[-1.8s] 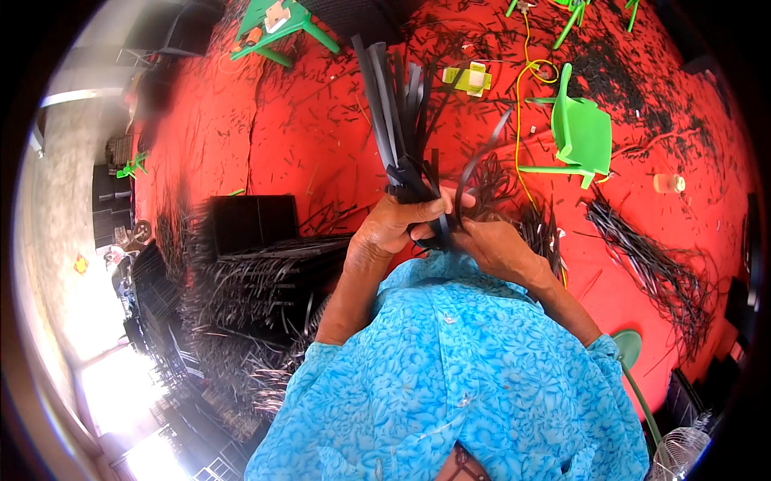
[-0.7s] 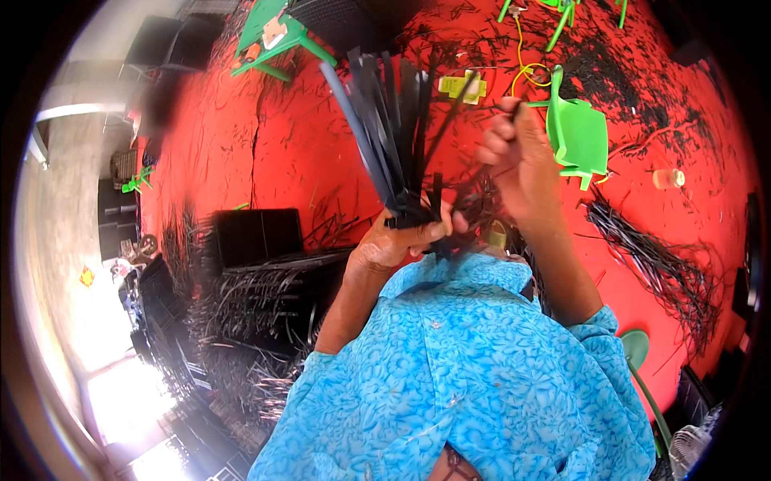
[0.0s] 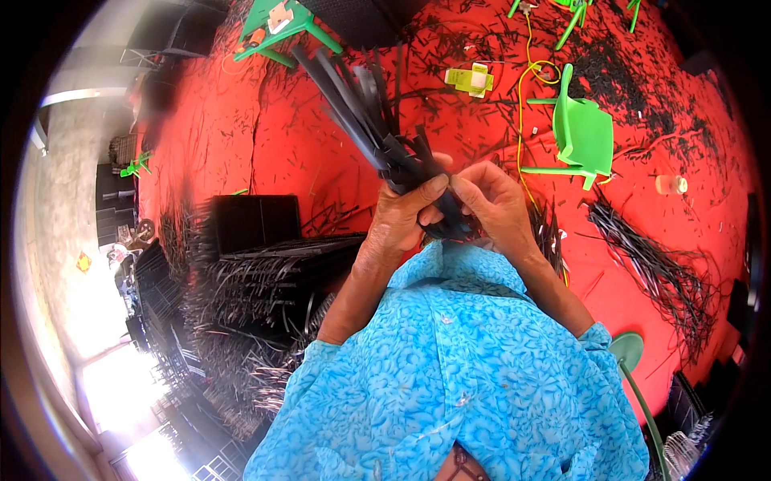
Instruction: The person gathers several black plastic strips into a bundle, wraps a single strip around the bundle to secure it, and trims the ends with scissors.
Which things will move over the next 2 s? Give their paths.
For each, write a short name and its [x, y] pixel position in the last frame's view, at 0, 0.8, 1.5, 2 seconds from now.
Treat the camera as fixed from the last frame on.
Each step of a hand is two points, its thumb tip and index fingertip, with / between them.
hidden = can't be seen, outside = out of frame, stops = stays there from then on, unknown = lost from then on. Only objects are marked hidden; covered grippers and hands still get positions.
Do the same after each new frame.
bundle of black plastic strips: [400, 162] [414, 162] [426, 141] [421, 132]
left hand: [439, 174]/[441, 168] [455, 190]/[456, 193] [466, 188]/[472, 167] [463, 178]/[468, 173]
right hand: [460, 180]/[460, 183] [462, 235]/[451, 202] [467, 222]/[449, 231] [493, 157]/[486, 174]

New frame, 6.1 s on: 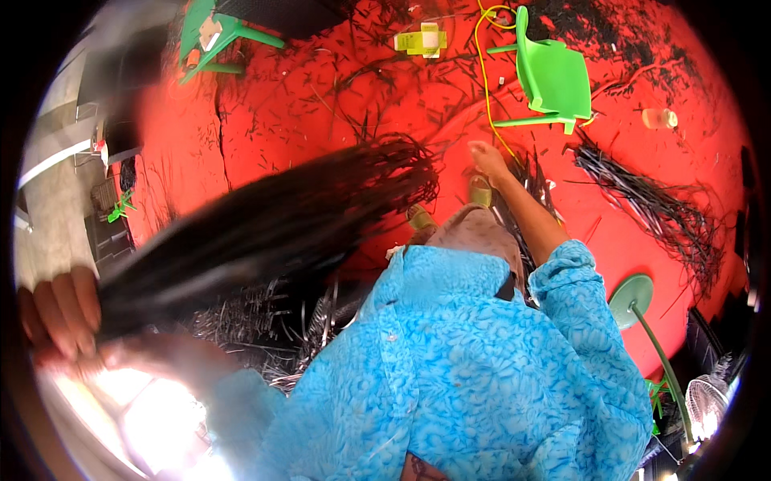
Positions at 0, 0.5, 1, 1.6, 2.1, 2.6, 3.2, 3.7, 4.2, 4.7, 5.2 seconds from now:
bundle of black plastic strips: [259, 234] [269, 265] [275, 282] [261, 217] [302, 195] [336, 193] [399, 160] [417, 151] [422, 149] [435, 156] [402, 172]
right hand: [471, 145]/[467, 141] [445, 187]/[437, 174] [560, 204]/[556, 206] [399, 172]/[383, 159] [345, 212]/[333, 200] [421, 156]/[415, 144] [462, 131]/[449, 112] [495, 144]/[485, 99] [519, 135]/[501, 88] [533, 106]/[523, 79] [508, 67]/[484, 56]

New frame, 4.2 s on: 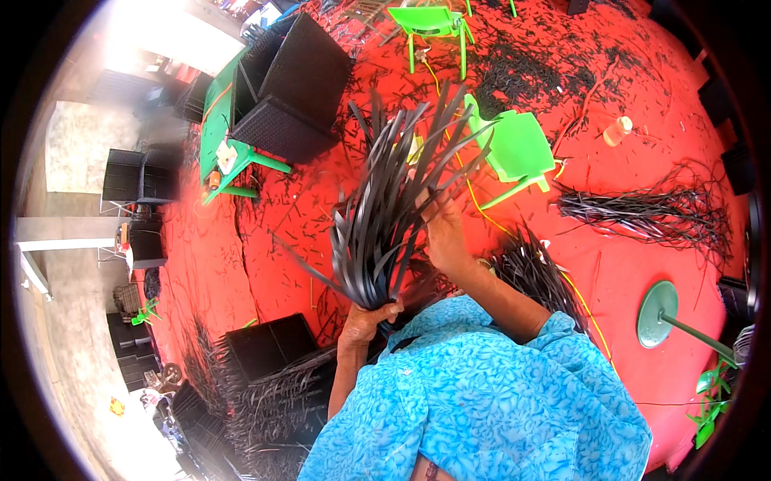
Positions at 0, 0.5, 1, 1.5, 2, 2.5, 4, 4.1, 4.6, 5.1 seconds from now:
bundle of black plastic strips: [376, 228] [385, 231] [367, 246] [306, 229] [293, 213] [352, 256] [320, 216] [310, 208] [268, 199] [266, 198]
left hand: [398, 304]/[395, 297] [402, 304]/[402, 297] [394, 288]/[400, 283] [325, 240]/[333, 216] [337, 260]/[343, 249] [372, 329]/[386, 251] [104, 168]/[117, 189] [79, 186]/[93, 204] [128, 160]/[136, 177] [177, 147]/[179, 162]
right hand: [425, 197]/[412, 172] [434, 174]/[425, 160] [419, 156]/[403, 155] [381, 295]/[364, 256] [366, 323]/[377, 313] [368, 327]/[364, 320] [477, 275]/[483, 253] [497, 294]/[498, 283] [479, 362]/[475, 362] [465, 367]/[463, 366]

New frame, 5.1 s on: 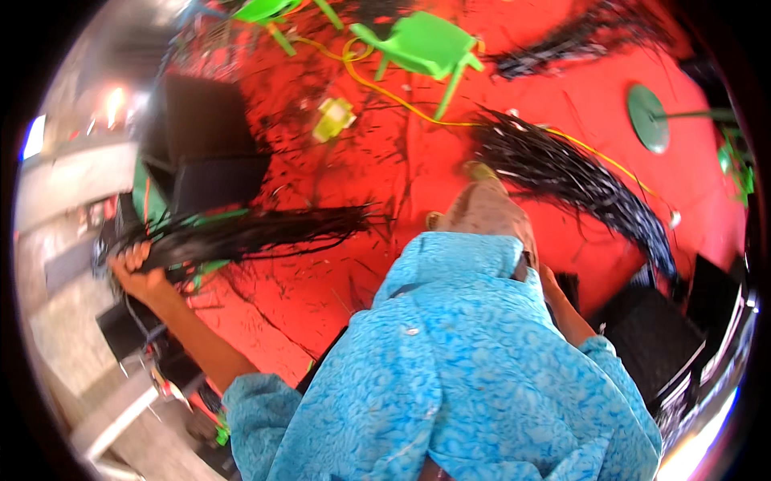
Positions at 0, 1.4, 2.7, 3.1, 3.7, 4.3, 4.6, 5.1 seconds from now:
bundle of black plastic strips: [229, 238] [143, 256] hidden hidden [173, 283] [183, 314] [189, 296] [250, 273]
single black plastic strip: hidden hidden hidden hidden hidden hidden [457, 117] [421, 122]
left hand: [115, 256]/[126, 268] [71, 310]/[81, 318] unknown
right hand: [525, 264]/[522, 265] [501, 163]/[500, 166] [328, 174]/[324, 167] [342, 135]/[339, 135] [526, 83]/[524, 81] [667, 88]/[659, 83] [609, 13]/[601, 4] [449, 47]/[443, 50]

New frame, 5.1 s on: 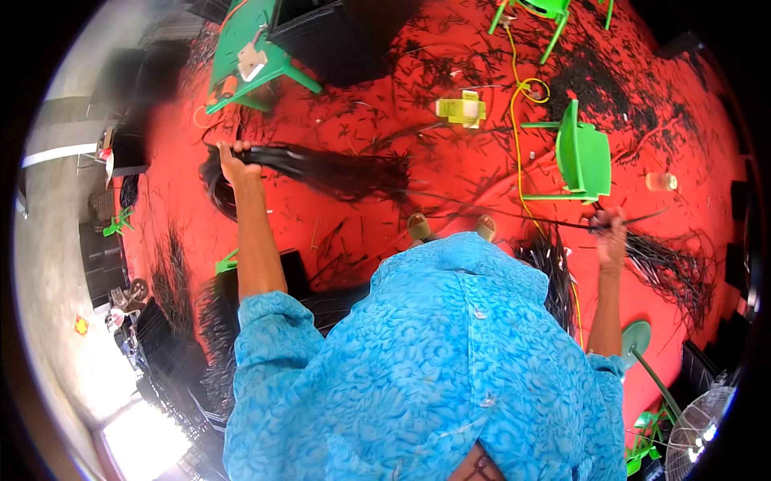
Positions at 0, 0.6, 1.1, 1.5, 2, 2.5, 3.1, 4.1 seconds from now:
bundle of black plastic strips: [307, 166] [326, 234] [268, 193] [312, 133] [398, 148] [403, 153] [402, 158] [435, 172]
single black plastic strip: [542, 220] [527, 192] [506, 160] [479, 123] [481, 126] [532, 153] [593, 156] [561, 175]
left hand: [222, 136]/[232, 144] [212, 245]/[226, 254] [239, 156]/[240, 165] [326, 154]/[329, 169] [410, 183]/[394, 201] [414, 203]/[402, 213] [416, 192]/[404, 203] [442, 223]/[428, 229]
right hand: [613, 214]/[607, 208] [629, 358]/[631, 358] [619, 257]/[617, 251] [458, 148]/[440, 147] [500, 109]/[484, 111] [596, 134]/[590, 124] [593, 149]/[573, 139] [620, 154]/[604, 129]

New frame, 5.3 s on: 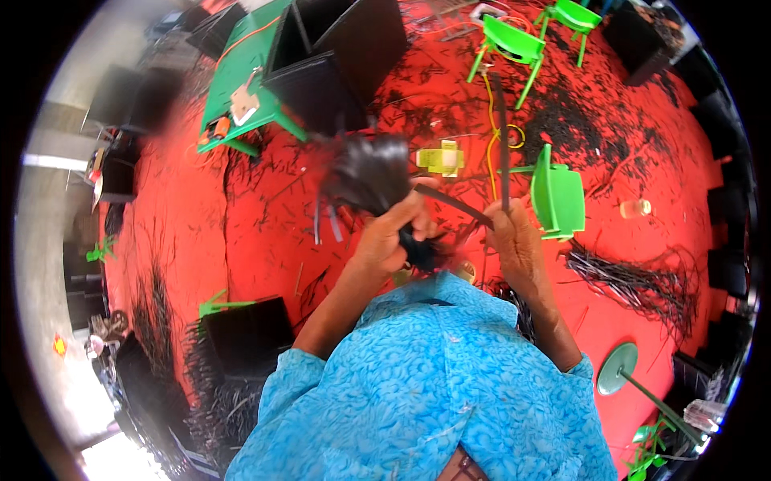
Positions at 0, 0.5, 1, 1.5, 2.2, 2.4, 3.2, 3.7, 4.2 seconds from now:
bundle of black plastic strips: [383, 186] [386, 178] [371, 174] [360, 173] [365, 177] [368, 177] [300, 187] [226, 177] [196, 221]
single black plastic strip: [482, 216] [462, 213] [438, 228] [443, 222] [438, 218] [436, 224] [466, 158] [475, 89] [477, 115]
left hand: [415, 190]/[433, 179] [428, 199]/[434, 185] [414, 184]/[417, 179] [393, 185]/[409, 166] [406, 189]/[414, 172] [401, 190]/[412, 178] [131, 127]/[136, 126] [94, 182]/[86, 152] [86, 226]/[80, 210]
right hand: [498, 212]/[490, 214] [477, 210]/[467, 212] [470, 263]/[451, 252] [472, 255]/[463, 260] [459, 248]/[451, 254] [454, 251]/[445, 255] [570, 198]/[561, 213] [625, 159]/[617, 174] [640, 168]/[635, 179]

